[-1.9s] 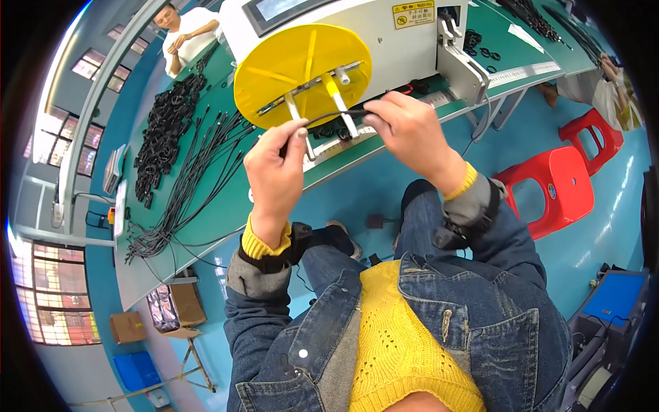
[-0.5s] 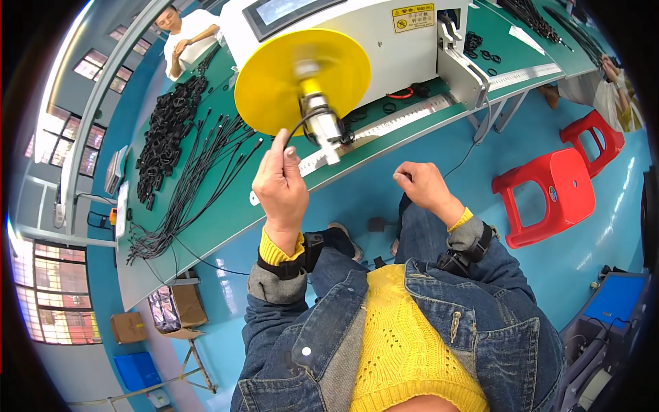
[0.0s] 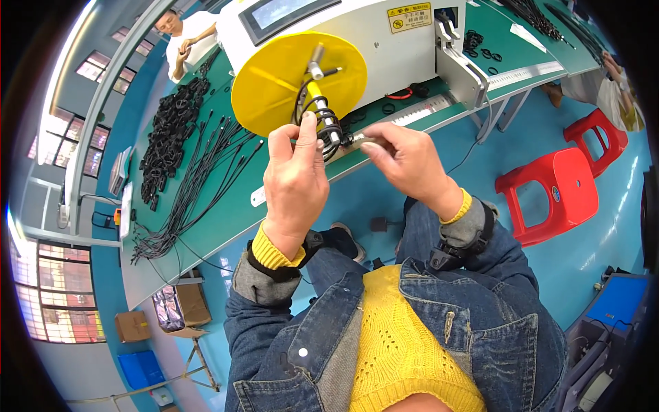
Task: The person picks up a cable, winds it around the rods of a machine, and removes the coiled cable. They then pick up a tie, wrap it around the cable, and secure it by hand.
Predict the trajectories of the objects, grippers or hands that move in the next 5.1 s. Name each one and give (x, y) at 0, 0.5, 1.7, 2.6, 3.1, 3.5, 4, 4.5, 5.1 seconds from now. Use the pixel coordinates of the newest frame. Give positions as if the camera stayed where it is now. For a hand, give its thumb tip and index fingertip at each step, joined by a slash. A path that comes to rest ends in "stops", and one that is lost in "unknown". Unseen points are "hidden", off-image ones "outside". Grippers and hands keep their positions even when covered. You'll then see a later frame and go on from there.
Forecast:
black cable: (327, 129) (323, 121) (349, 216) (360, 224) (363, 230) (366, 220) (339, 148) (314, 152) (312, 189)
small black elastic tie: hidden hidden hidden hidden hidden hidden (365, 123) (355, 126) (340, 180)
left hand: (315, 143)/(308, 115) (317, 145)/(283, 108) (352, 195)/(356, 196) (371, 221)/(375, 232) (380, 245)/(373, 249) (379, 228)/(378, 234) (358, 147)/(364, 152) (325, 150)/(324, 153) (326, 186)/(328, 191)
right hand: (365, 144)/(370, 143) (336, 136)/(353, 82) (361, 196)/(363, 185) (356, 216)/(357, 205) (361, 229)/(356, 216) (369, 192)/(358, 180) (372, 122)/(369, 124) (357, 127)/(352, 129) (345, 183)/(344, 186)

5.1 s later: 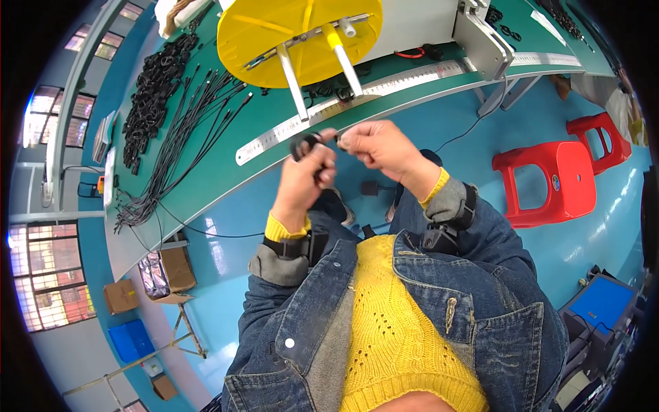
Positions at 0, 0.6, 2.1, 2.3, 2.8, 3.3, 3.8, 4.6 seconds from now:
black cable: (307, 147) (327, 178) hidden (342, 196) (303, 192) (102, 130) hidden hidden
black cable: (191, 229) (191, 229) (191, 229) (191, 229) (191, 229) (191, 229) (168, 220) (262, 185)
small black elastic tie: (338, 138) (361, 159) hidden (344, 192) (311, 192) hidden hidden hidden
left hand: (321, 145)/(323, 150) (345, 177)/(353, 176) (366, 187)/(358, 178) (334, 181)/(361, 182) (298, 187)/(326, 177) (124, 163)/(130, 156) (158, 209)/(164, 208) (356, 183)/(354, 170)
right hand: (344, 142)/(342, 146) (367, 167)/(351, 155) (323, 187)/(345, 168) (324, 159)/(346, 173) (365, 155)/(370, 173) (371, 182)/(378, 191) (351, 192)/(356, 194) (418, 201)/(426, 199)

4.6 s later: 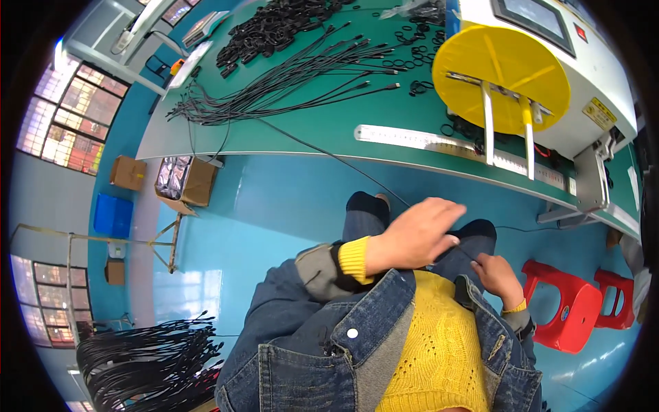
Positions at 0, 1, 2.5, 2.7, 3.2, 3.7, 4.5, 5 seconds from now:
black cable: (355, 168) (499, 102) (522, 143) (533, 144) (526, 136) (523, 132) (528, 137) (522, 148)
left hand: (461, 227)/(465, 216) (474, 105)/(474, 102) (470, 138)/(476, 114) (494, 140)/(505, 113) (500, 149)/(505, 124) (491, 145)/(502, 129) (496, 134)/(500, 104) (498, 153)/(495, 142)
right hand: (474, 265)/(481, 266) (521, 125)/(525, 127) (486, 202)/(489, 207) (498, 185)/(502, 189) (509, 154)/(506, 156) (512, 150)/(509, 152) (493, 150)/(523, 118) (497, 155)/(519, 146)

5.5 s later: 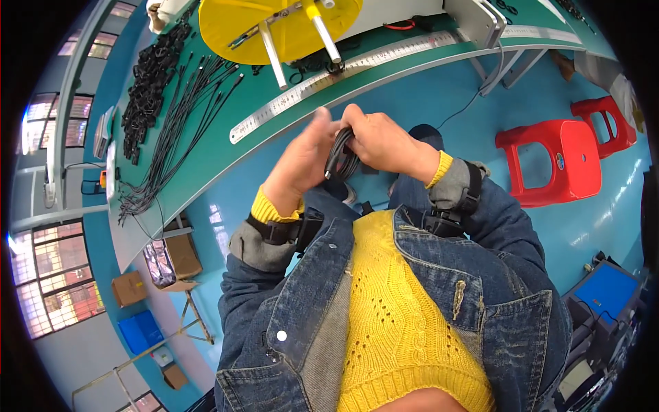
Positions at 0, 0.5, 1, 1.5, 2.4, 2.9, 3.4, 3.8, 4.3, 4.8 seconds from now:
black cable: (341, 154) (347, 170) (346, 165) (343, 177) (283, 150) (323, 139) (332, 144) (351, 146) (342, 154) (325, 158)
small black elastic tie: hidden hidden hidden hidden hidden (346, 135) (361, 134) (349, 166) (345, 151) (327, 160)
left hand: (339, 122)/(354, 130) (368, 166)/(366, 180) (359, 163)/(361, 178) (358, 181)/(353, 192) (283, 139)/(296, 142) (336, 134)/(338, 137) (351, 148)/(350, 152) (357, 156)/(349, 136) (352, 163)/(344, 142) (333, 146)/(343, 151)
right hand: (351, 138)/(351, 124) (360, 158)/(360, 146) (352, 159)/(348, 153) (347, 173)/(345, 161) (289, 84)/(293, 79) (346, 131)/(345, 140) (365, 139)/(352, 136) (351, 158)/(339, 120) (351, 145)/(354, 127) (337, 119)/(348, 134)

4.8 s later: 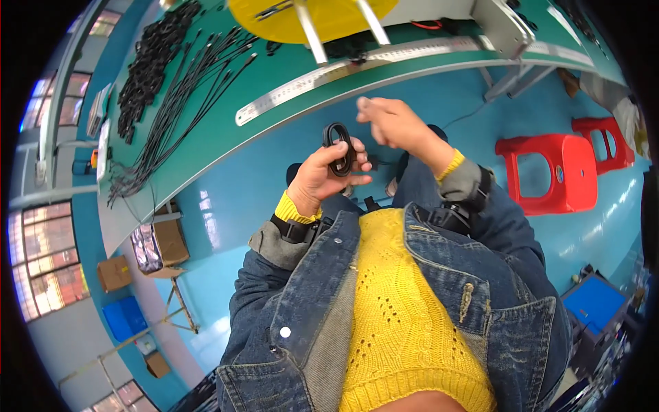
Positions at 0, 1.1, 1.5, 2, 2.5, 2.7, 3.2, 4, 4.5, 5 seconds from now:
black cable: hidden hidden hidden (98, 134) (61, 185) (53, 228) (152, 193) (340, 94) (324, 16) (313, 5)
left hand: (349, 138)/(358, 145) (155, 164)/(154, 171) (148, 154)/(145, 154) (83, 151)/(84, 148) (26, 192)/(25, 187) unknown
right hand: (356, 110)/(364, 127) (393, 168)/(400, 170) (386, 165)/(394, 168) (372, 157)/(379, 162) (360, 166)/(367, 167) (301, 160)/(291, 120) (257, 197)/(262, 196) (455, 94)/(446, 75) (386, 33)/(387, 24) (388, 29)/(397, 33)

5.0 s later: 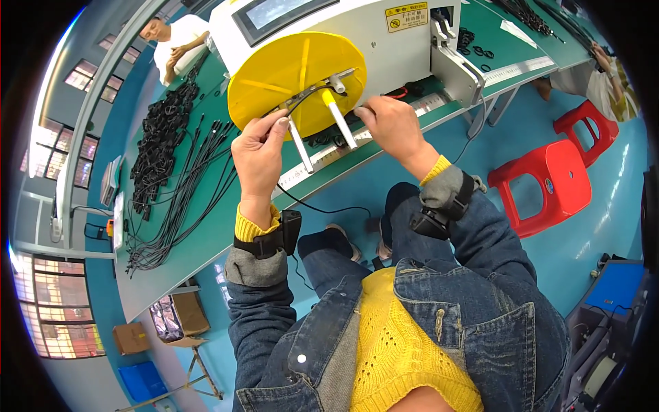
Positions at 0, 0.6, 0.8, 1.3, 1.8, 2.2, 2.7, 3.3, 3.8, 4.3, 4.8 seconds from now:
black cable: (297, 104) (302, 115) (307, 117) (317, 125) (319, 115) (316, 119) (324, 117) (332, 123) (353, 155) (393, 227) (387, 259)
left hand: (284, 122)/(284, 114) (281, 143)/(278, 132) (291, 150)/(286, 137) (303, 147)/(293, 122) (320, 147)/(324, 126) (318, 148)/(313, 137) (320, 128)/(295, 104) (334, 140)/(318, 125) (354, 170)/(337, 165) (396, 250)/(377, 235) (397, 285)/(395, 258)
right hand: (361, 110)/(370, 112) (398, 162)/(402, 163) (395, 168)/(399, 168) (385, 160)/(389, 157) (323, 144)/(327, 154) (343, 135)/(348, 115) (331, 138)/(335, 82) (332, 139)/(334, 115) (347, 157)/(354, 149) (391, 228)/(387, 219) (382, 257)/(374, 249)

